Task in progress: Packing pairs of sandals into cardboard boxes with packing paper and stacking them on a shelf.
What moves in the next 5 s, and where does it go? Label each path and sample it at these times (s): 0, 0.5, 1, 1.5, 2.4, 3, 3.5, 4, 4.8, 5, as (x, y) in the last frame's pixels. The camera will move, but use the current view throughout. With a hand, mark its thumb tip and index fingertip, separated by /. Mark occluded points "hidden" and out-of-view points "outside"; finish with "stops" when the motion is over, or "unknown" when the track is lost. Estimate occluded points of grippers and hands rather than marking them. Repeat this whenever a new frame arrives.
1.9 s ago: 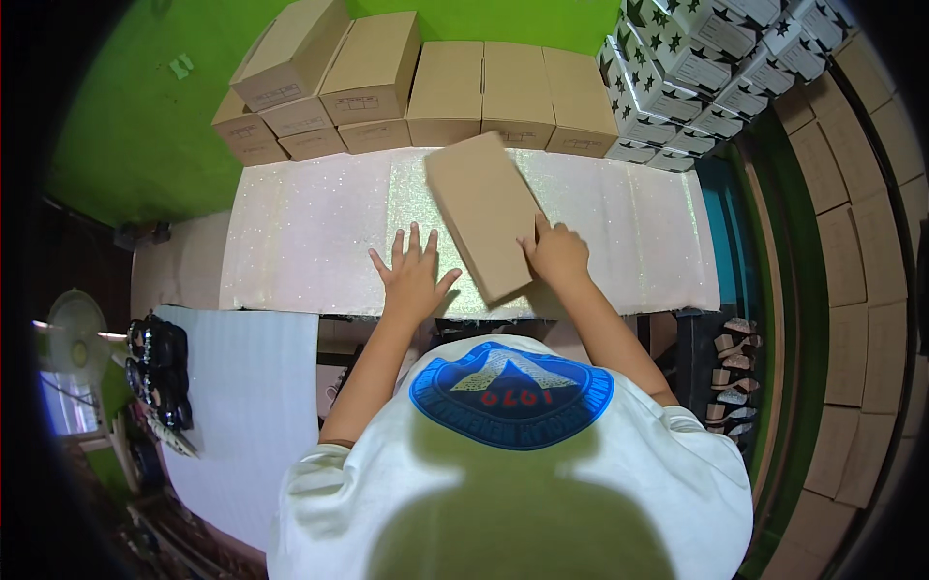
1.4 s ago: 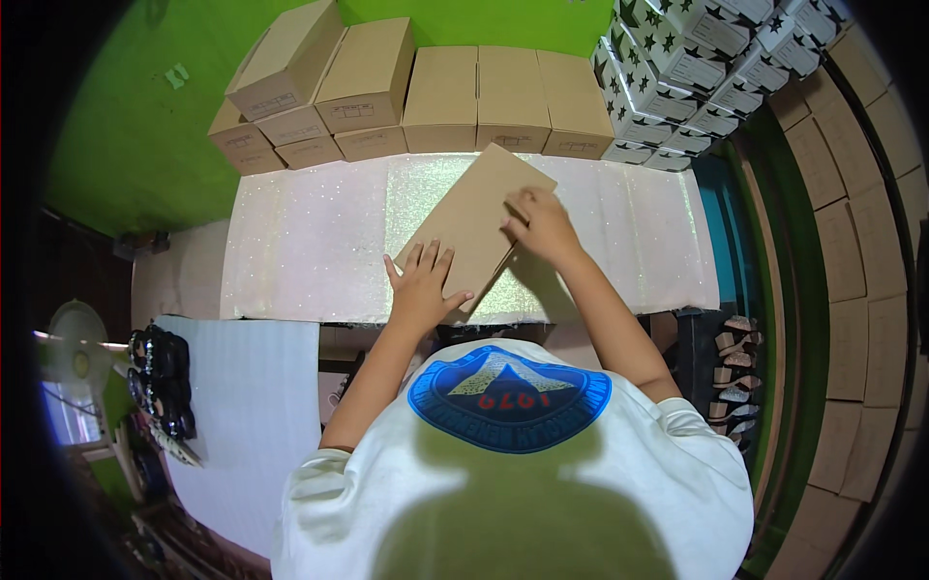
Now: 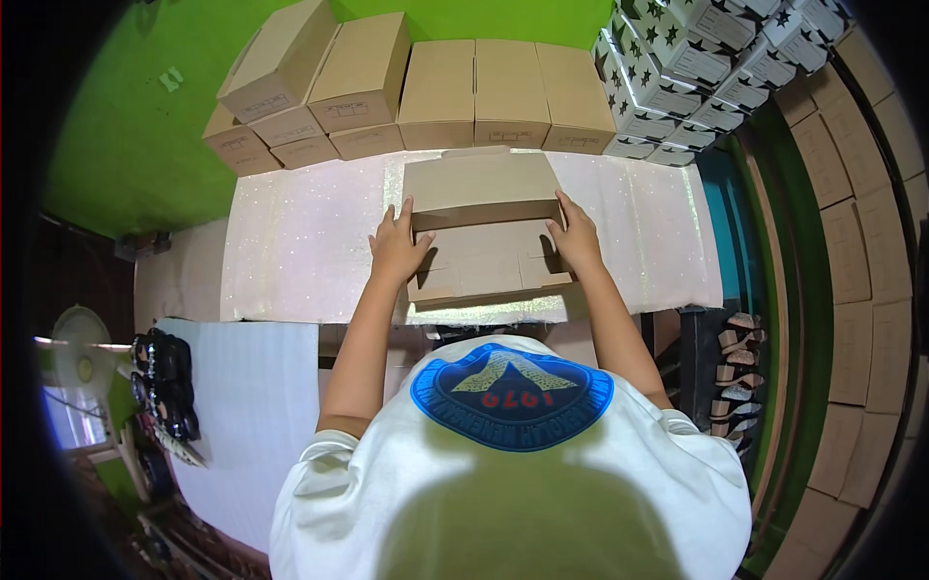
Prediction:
left hand: (431, 231)/(407, 197) (410, 243)/(385, 212) (413, 259)/(388, 214) (407, 261)/(396, 216) (441, 306)/(444, 287) (440, 296)/(437, 291) (439, 293)/(433, 289) (435, 288)/(429, 283) (418, 385)/(411, 357) (422, 405)/(418, 379)
right hand: (549, 219)/(559, 192) (571, 222)/(579, 205) (563, 236)/(568, 216) (561, 240)/(562, 213) (541, 300)/(541, 293) (534, 294)/(540, 290) (533, 290)/(540, 282) (529, 286)/(535, 276) (504, 363)/(500, 340) (494, 396)/(490, 374)

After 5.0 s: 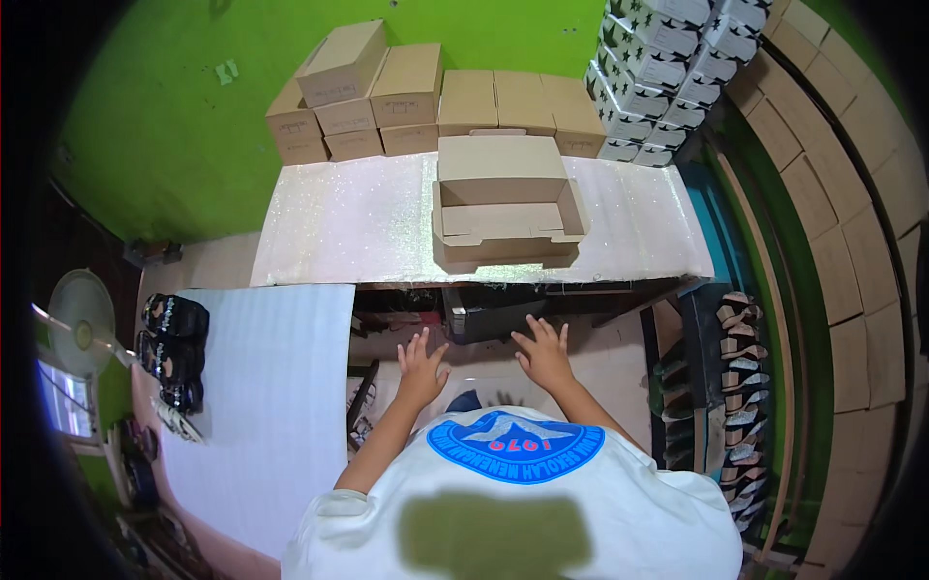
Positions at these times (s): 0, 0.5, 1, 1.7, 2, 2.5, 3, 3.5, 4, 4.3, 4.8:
pair of white sandals with jeweled straps: (177, 420) (177, 420) (177, 420) (177, 420) (177, 420) (177, 420) (181, 419) (199, 456) (290, 510) (379, 517) (452, 431)
left hand: (447, 373)/(445, 345) (447, 438)/(439, 410) unknown
right hand: (520, 356)/(515, 335) (507, 426)/(506, 397) (451, 498)/(454, 472) (351, 516)/(340, 494) (299, 500)/(281, 477) (230, 434)/(208, 409) (232, 433)/(214, 408) (259, 467)/(243, 441) (358, 519)/(356, 498) (443, 528)/(457, 505) (510, 453)/(527, 418)

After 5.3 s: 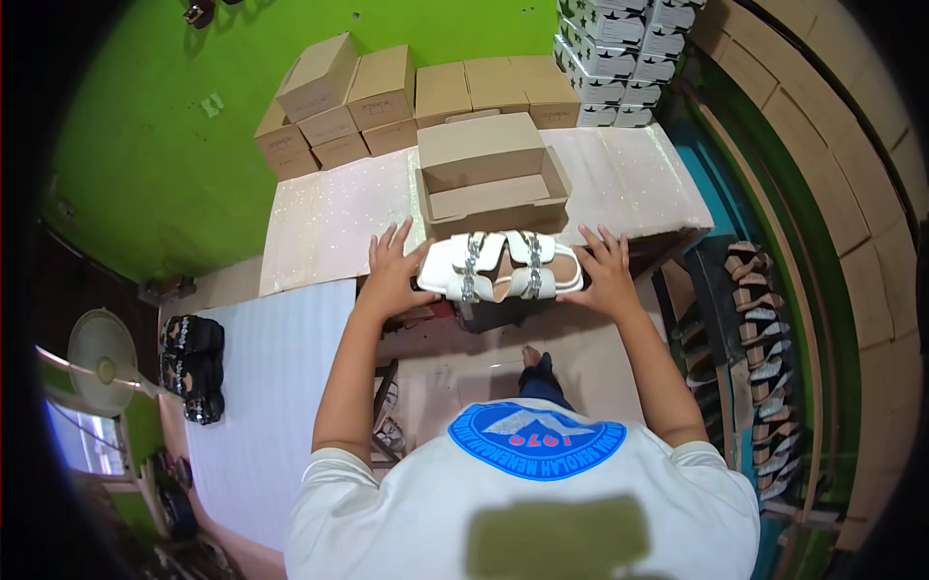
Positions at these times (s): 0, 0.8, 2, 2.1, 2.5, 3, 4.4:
pair of white sandals with jeweled straps: (499, 267) (487, 203) (487, 203) (487, 203) (487, 203) hidden hidden
left hand: (431, 302)/(431, 245) (444, 228)/(406, 189) (430, 182)/(409, 182) (422, 168)/(415, 180) (406, 126)/(405, 138) (466, 207)/(459, 191) (446, 234)/(428, 215)
right hand: (562, 301)/(574, 250) (549, 203)/(572, 167) (537, 192)/(541, 163) (528, 179)/(533, 151) (505, 126)/(504, 97) (516, 197)/(515, 188) (549, 212)/(552, 189)

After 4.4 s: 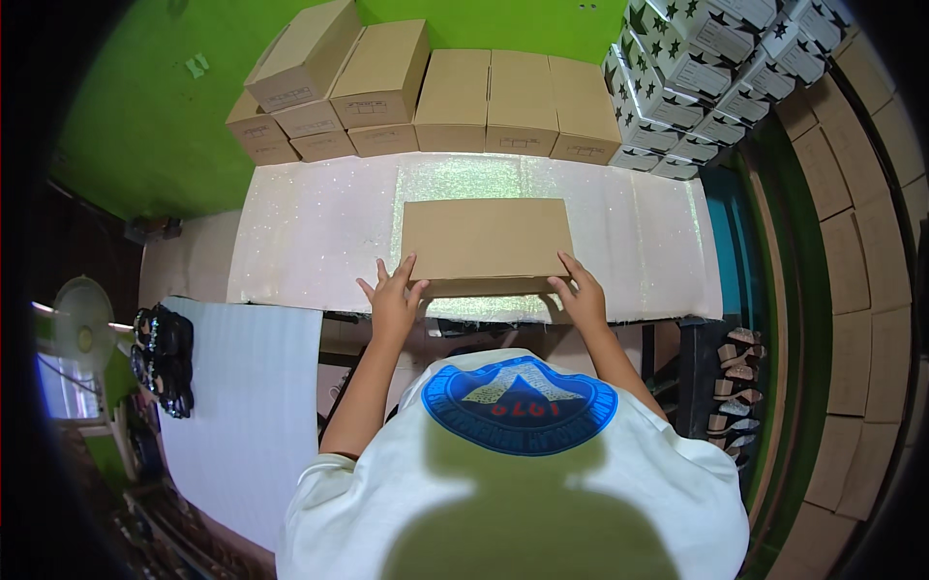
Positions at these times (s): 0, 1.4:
brown cardboard shoebox with hinged lid: (486, 245) (481, 200)
left hand: (426, 283)/(410, 254) (450, 194)/(429, 160)
right hand: (549, 279)/(560, 251) (514, 194)/(522, 163)

